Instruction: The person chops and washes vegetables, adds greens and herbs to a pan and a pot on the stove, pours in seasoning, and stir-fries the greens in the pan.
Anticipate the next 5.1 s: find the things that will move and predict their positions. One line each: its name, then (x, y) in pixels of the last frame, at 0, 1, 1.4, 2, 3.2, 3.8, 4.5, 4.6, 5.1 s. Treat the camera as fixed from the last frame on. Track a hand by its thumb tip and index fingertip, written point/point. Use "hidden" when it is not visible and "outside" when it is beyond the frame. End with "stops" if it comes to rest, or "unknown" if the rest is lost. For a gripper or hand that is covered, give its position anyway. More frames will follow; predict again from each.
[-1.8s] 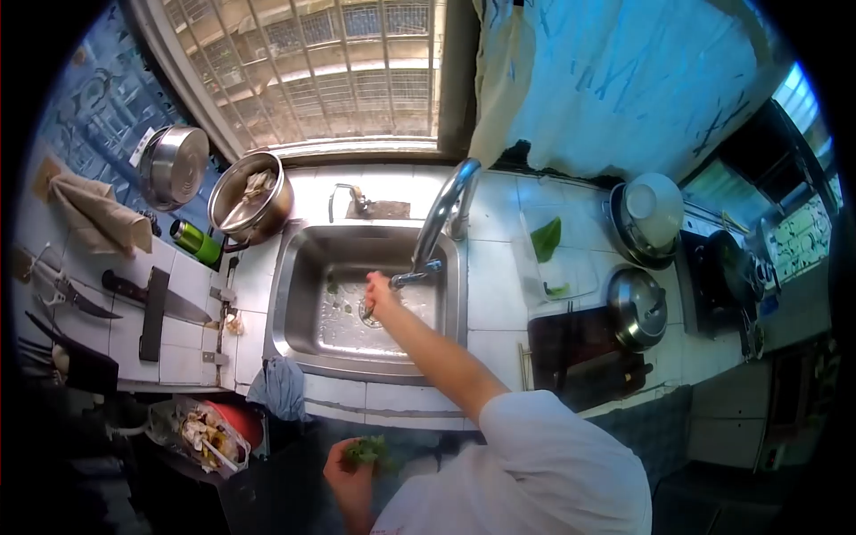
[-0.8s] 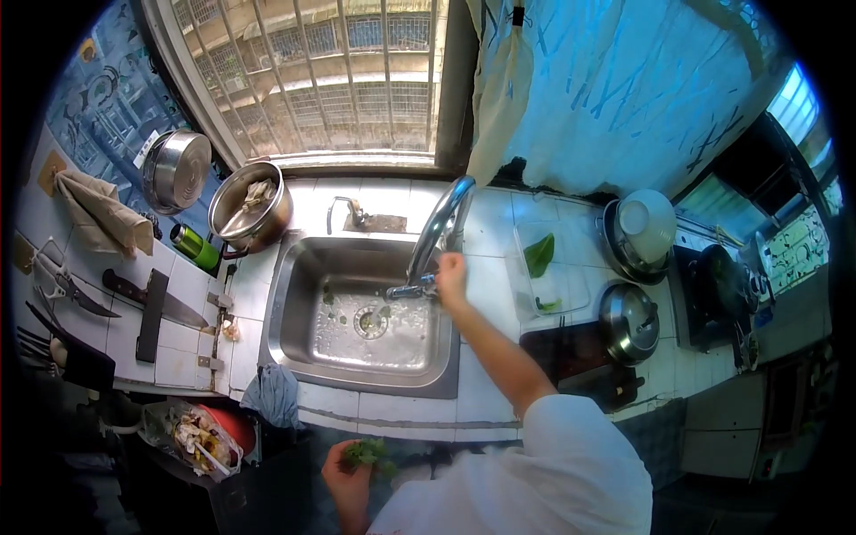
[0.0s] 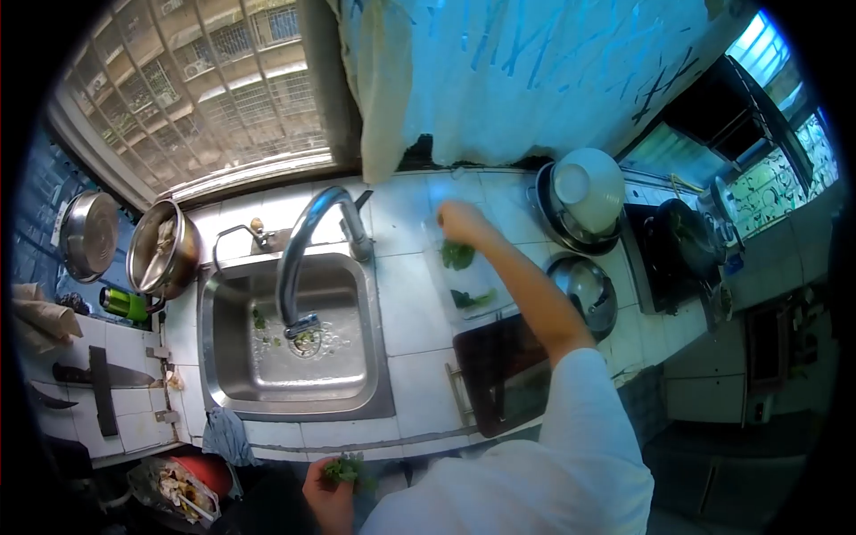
bunch of chopped green herbs: (345, 471) (396, 451) (493, 437) (638, 407) (699, 389) (688, 398) (677, 403) (675, 405) (669, 418)
handful of large green leaves: (457, 254) (489, 234) (701, 220) (691, 241) (691, 241) hidden hidden hidden hidden
metal spatula: hidden (713, 291) (713, 291) (713, 291) (713, 291) (725, 261) (731, 276) (739, 280) (723, 277)
left hand: (347, 469)/(335, 461) (402, 452)/(395, 438) (495, 441)/(491, 428) (637, 410)/(638, 401) (697, 387)/(699, 385) (688, 397)/(688, 393) (677, 402)/(677, 396) (675, 405)/(675, 399) (669, 417)/(669, 412)
right hand: (442, 225)/(440, 220) (492, 248)/(494, 244) (715, 238)/(725, 230) (708, 293)/(709, 303) (721, 246)/(720, 245) (735, 275)/(731, 272) (741, 294)/(737, 282) (750, 302)/(746, 289) (729, 293)/(727, 289)

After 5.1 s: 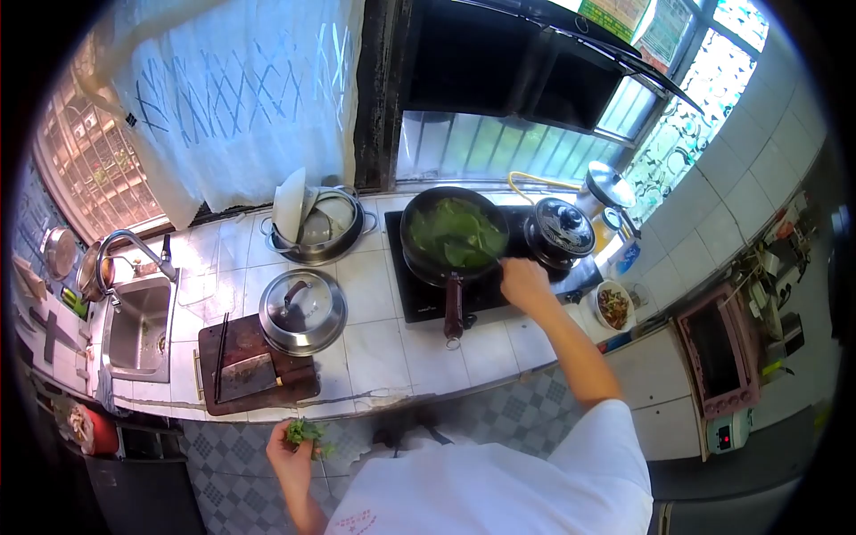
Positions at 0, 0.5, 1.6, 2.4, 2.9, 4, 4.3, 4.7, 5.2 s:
bunch of chopped green herbs: (305, 433) (309, 424) (303, 436) (331, 410) (328, 415) (341, 404) (334, 407) (340, 409) (323, 416)
metal spatula: (491, 257) (509, 232) (475, 248) (509, 232) (491, 239) (521, 241) (503, 226) (495, 232) (475, 248)
left hand: (308, 433)/(300, 423) (312, 424)/(304, 414) (307, 434)/(299, 425) (335, 411)/(324, 400) (331, 416)/(322, 405) (344, 406)/(337, 393) (338, 408)/(328, 394) (344, 411)/(334, 398) (326, 422)/(314, 407)
right hand: (508, 278)/(507, 274) (524, 251)/(521, 240) (497, 272)/(495, 260) (552, 248)/(539, 242) (521, 267)/(513, 252) (556, 252)/(551, 253) (532, 234)/(532, 240) (525, 246)/(523, 246) (502, 282)/(497, 263)

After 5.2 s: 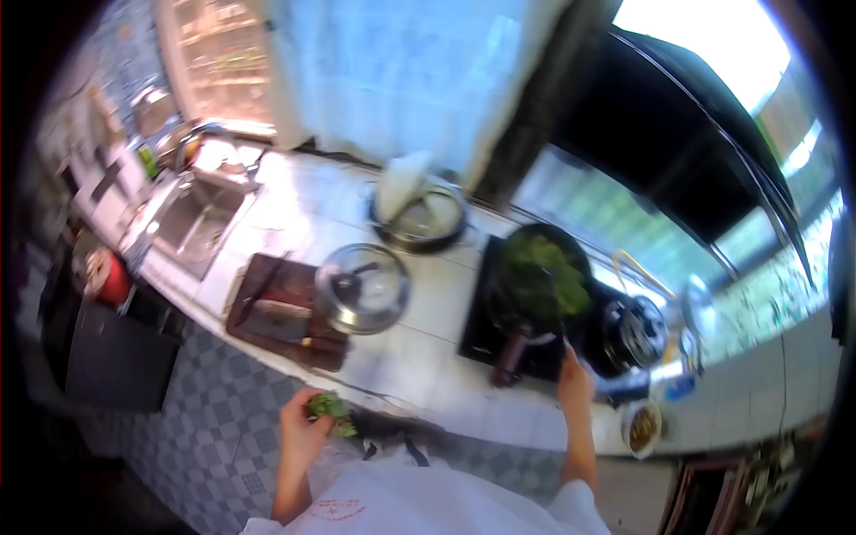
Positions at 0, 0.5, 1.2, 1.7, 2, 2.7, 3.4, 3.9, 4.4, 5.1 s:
bunch of chopped green herbs: (330, 409) (165, 373) (90, 313) (96, 245) (102, 232) (103, 227) (106, 230) (99, 239) (83, 287) (137, 404)
metal spatula: (559, 321) (551, 345) stops
off-white dishcloth: hidden (177, 141) (177, 141) (182, 148) (187, 147) (173, 152) (177, 153) (170, 137) (104, 234) outside
left hand: (330, 415)/(327, 397) (167, 376)/(163, 359) (92, 313)/(89, 306) (98, 245)/(98, 243) (103, 234)/(103, 228) (104, 228)/(104, 223) (107, 231)/(108, 227) (99, 241)/(100, 236) (83, 286)/(83, 277) (139, 404)/(140, 402)
right hand: (565, 364)/(571, 345) (302, 271)/(311, 271) (134, 188)/(135, 184) (178, 141)/(187, 130) (185, 136)/(192, 134) (167, 149)/(172, 148) (173, 146)/(178, 147) (165, 126)/(173, 129) (100, 209)/(107, 216) outside

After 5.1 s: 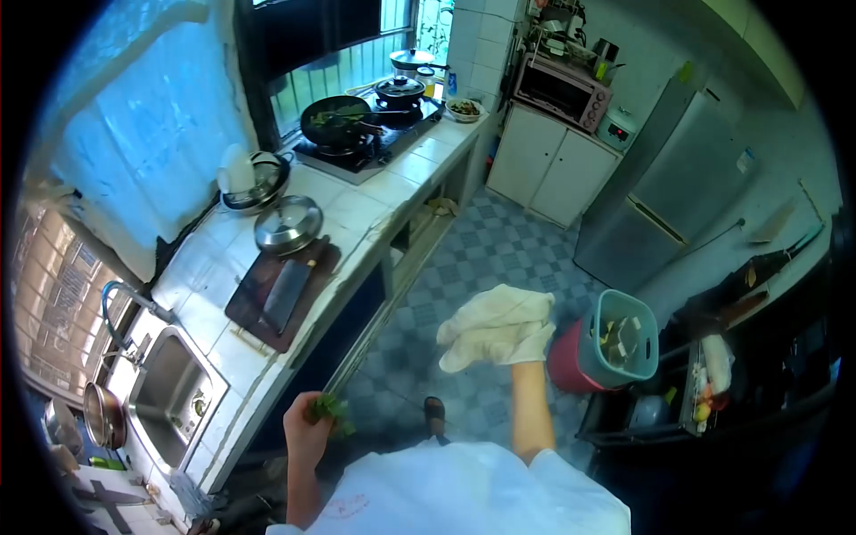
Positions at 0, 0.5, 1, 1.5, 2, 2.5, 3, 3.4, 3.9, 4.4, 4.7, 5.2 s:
bunch of chopped green herbs: (330, 412) (440, 248) (455, 148) (439, 124) (434, 121) (432, 124) (430, 119) (392, 66) (401, 80) stops
off-white dishcloth: (495, 328) (516, 253) (487, 140) (436, 54) (406, 73) (407, 76) (408, 50) (438, 49) (443, 51) (442, 50) (442, 51) (436, 45)
black patterned clay pot lid: (400, 87) (400, 87) (400, 87) (400, 87) (400, 87) (399, 86) (402, 62) (418, 51) (423, 51) (423, 49) (422, 49) (417, 42)
left hand: (332, 412)/(327, 400) (446, 231)/(447, 221) (455, 130)/(455, 125) (442, 107)/(434, 102) (437, 104)/(429, 100) (433, 107)/(425, 103) (432, 104)/(425, 98) (402, 59)/(396, 59) (400, 70)/(398, 70) (397, 71)/(397, 70) (395, 81)/(395, 81) (401, 77)/(401, 77)
right hand: (532, 301)/(510, 289) (545, 251)/(525, 248) (500, 148)/(500, 144) (437, 62)/(436, 64) (399, 68)/(397, 67) (403, 82)/(391, 77) (410, 57)/(400, 53) (430, 48)/(421, 42) (435, 51)/(425, 43) (436, 49)/(425, 41) (435, 49)/(424, 42) (430, 42)/(420, 35)

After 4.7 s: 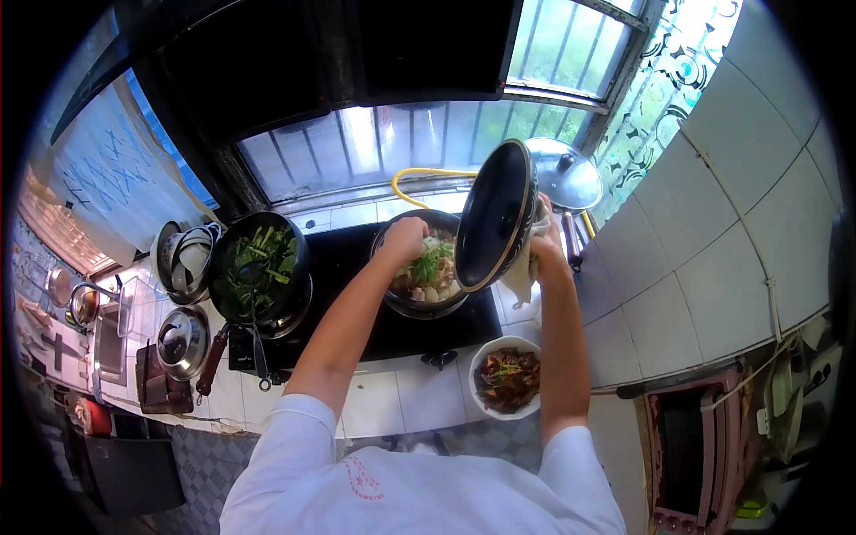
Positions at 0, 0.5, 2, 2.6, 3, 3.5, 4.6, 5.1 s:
metal spatula: (257, 340) (257, 340) (257, 340) (257, 340) (257, 340) (254, 327) (224, 286) (222, 327)
off-white dishcloth: (526, 267) (513, 248) (348, 213) (338, 269) (355, 329) (333, 336) stops
black patterned clay pot lid: (496, 215) (479, 195) (329, 211) (343, 208) stops
left hand: (418, 241)/(423, 238) (429, 243)/(427, 243) (310, 403)/(307, 393) (296, 408)/(292, 402) (299, 427)/(298, 422) (218, 404)/(242, 401) (203, 372)/(217, 371) (206, 375)/(220, 372)
right hand: (523, 241)/(523, 192) (508, 220)/(505, 172) (326, 193)/(331, 191) (322, 262)/(333, 249) (334, 353)/(349, 329) (259, 351)/(266, 319) (237, 305)/(245, 300) (243, 343)/(249, 336)

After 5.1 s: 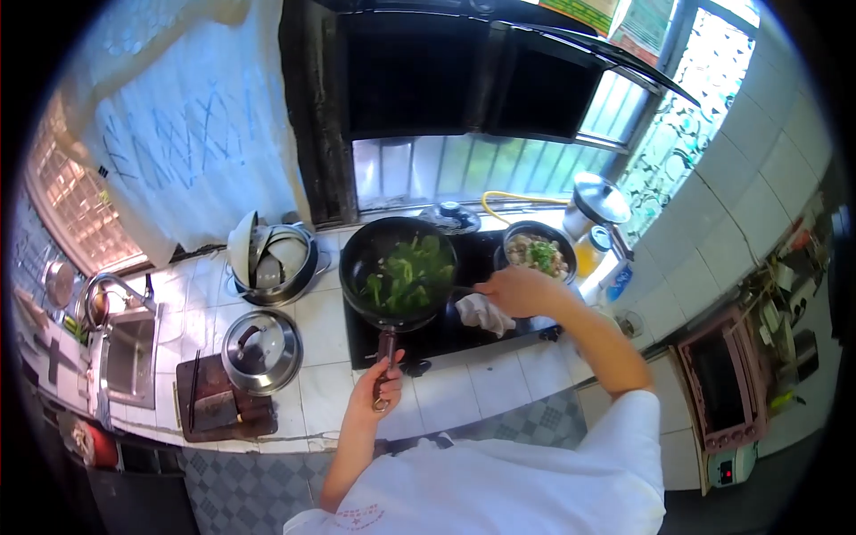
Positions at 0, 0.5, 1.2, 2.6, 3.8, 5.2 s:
metal spatula: (457, 289) (445, 288) (444, 285) (384, 272) (449, 249) (414, 281)
right hand: (490, 299)/(485, 296) (476, 308)/(471, 302) (478, 300)/(469, 297) (425, 272)/(418, 269) (468, 252)/(472, 258) (436, 303)/(436, 295)

